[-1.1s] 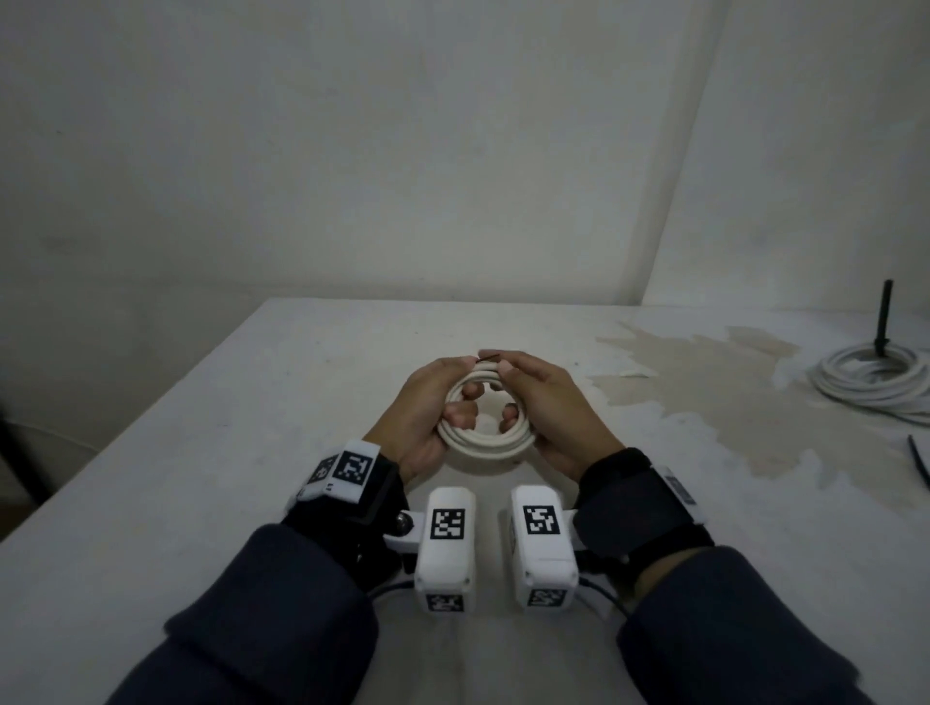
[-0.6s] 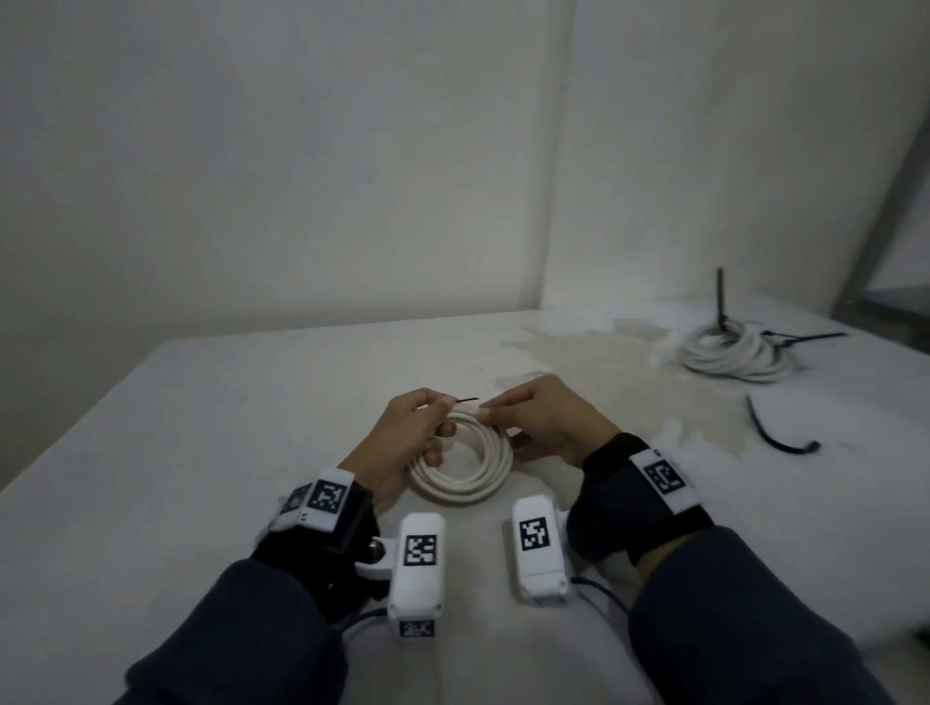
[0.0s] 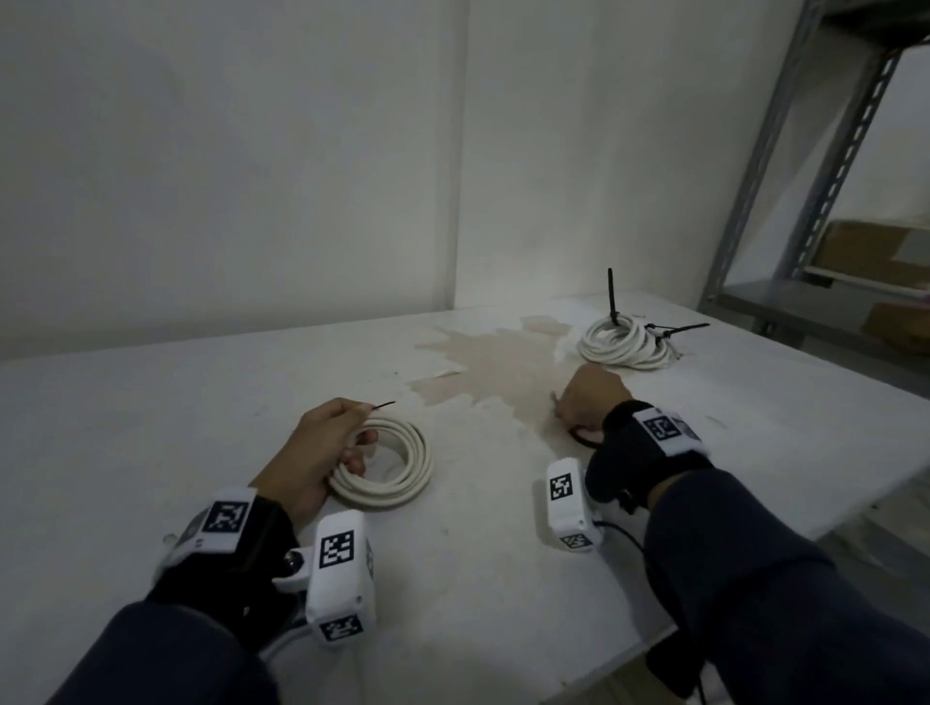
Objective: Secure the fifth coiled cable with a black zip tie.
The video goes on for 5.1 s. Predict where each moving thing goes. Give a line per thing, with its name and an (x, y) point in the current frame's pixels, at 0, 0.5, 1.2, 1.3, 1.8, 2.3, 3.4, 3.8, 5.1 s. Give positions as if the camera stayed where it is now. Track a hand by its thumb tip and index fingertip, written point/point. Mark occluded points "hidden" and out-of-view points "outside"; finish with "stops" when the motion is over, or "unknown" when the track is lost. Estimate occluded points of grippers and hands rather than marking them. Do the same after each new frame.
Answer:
coiled white cable: (382, 462) (297, 471) (299, 472) (300, 473) (303, 476) (305, 476) (306, 462) stops
black zip tie: (575, 433) (282, 388) (281, 418) (286, 423) (286, 426) (289, 425) (289, 402) (284, 408) (291, 412)
left hand: (366, 407)/(375, 416) (278, 419)/(282, 421) (285, 409)/(289, 429) (287, 407)/(282, 421) (293, 407)/(285, 425) (292, 411)/(282, 424) (285, 404)/(300, 384) stops
right hand: (555, 407)/(564, 409) (301, 391)/(286, 377) (293, 446)/(297, 434) (296, 450)/(301, 438) (303, 449)/(315, 435) (306, 446)/(315, 435) (316, 385)/(303, 374) (307, 400)/(301, 373) (307, 400)/(304, 383)

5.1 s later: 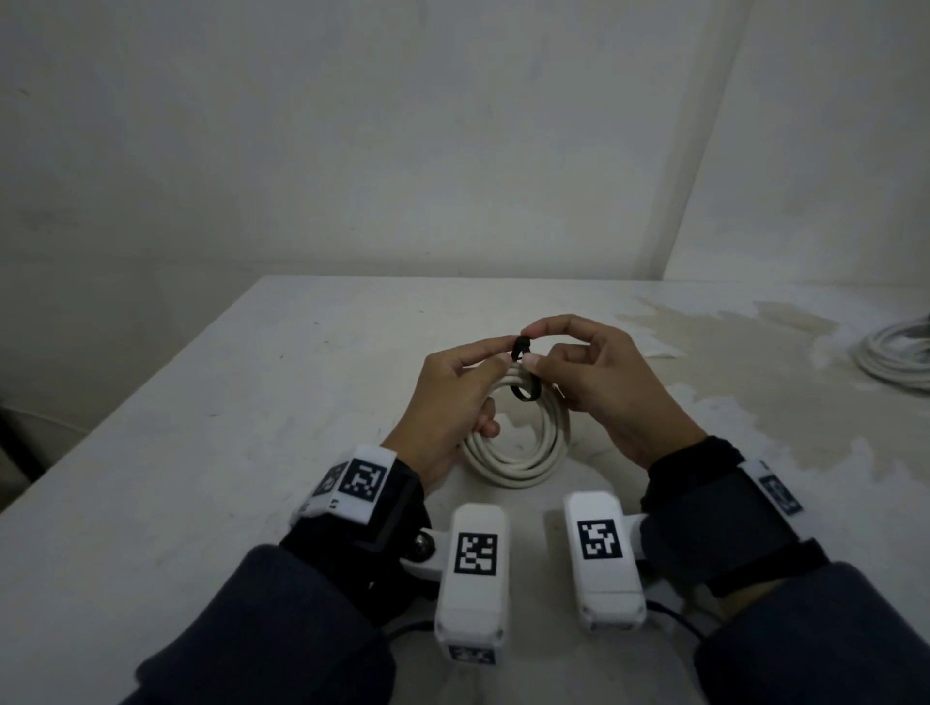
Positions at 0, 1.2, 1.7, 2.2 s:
coiled white cable: (514, 429) (517, 436) (521, 440) (528, 444)
black zip tie: (525, 369) (528, 360) (535, 364) (547, 358)
left hand: (505, 358)/(521, 340) (508, 362)/(532, 347) (515, 364)/(538, 356) (519, 365)/(546, 374)
right hand: (524, 357)/(522, 337) (521, 360)/(528, 342) (534, 337)/(530, 344) (547, 332)/(552, 337)

